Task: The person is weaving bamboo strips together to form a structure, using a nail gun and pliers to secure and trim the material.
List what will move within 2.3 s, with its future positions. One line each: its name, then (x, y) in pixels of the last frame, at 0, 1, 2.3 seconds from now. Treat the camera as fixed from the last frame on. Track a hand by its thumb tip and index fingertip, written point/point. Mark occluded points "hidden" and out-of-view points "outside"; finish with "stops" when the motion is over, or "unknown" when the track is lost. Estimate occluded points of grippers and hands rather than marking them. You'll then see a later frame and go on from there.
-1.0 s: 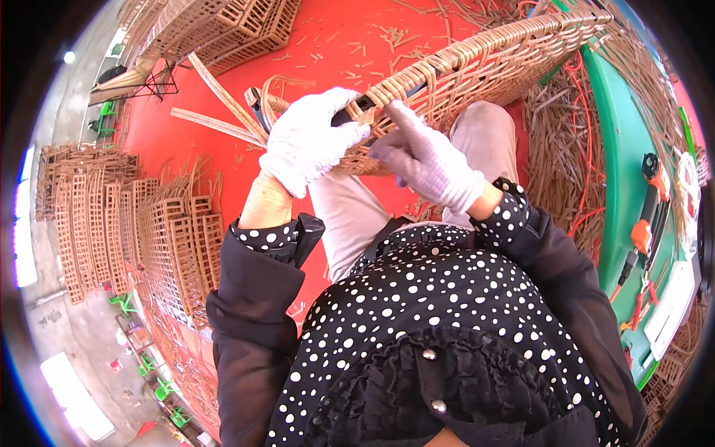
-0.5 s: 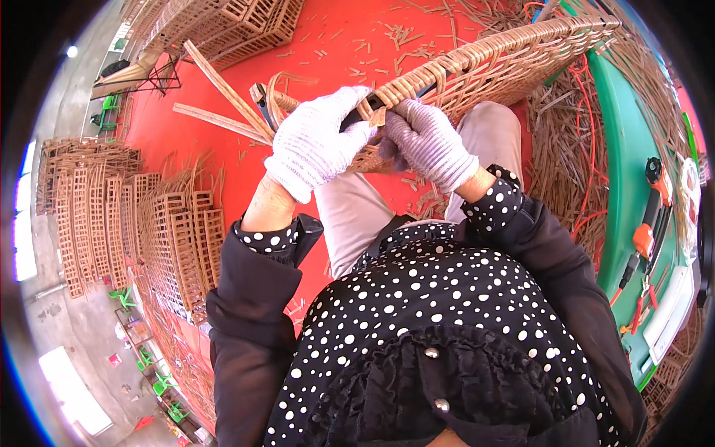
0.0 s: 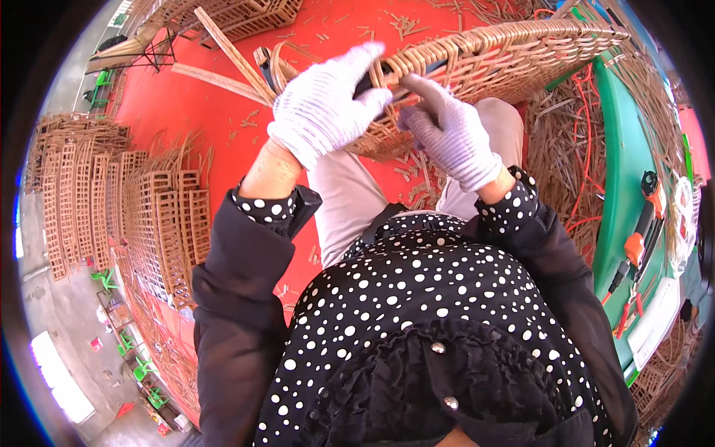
woven bamboo panel with dark frame: (464, 72) (391, 78) (384, 73)
left hand: (379, 88)/(374, 50) (355, 34)/(327, 48) outside
right hand: (410, 105)/(404, 87) outside unknown

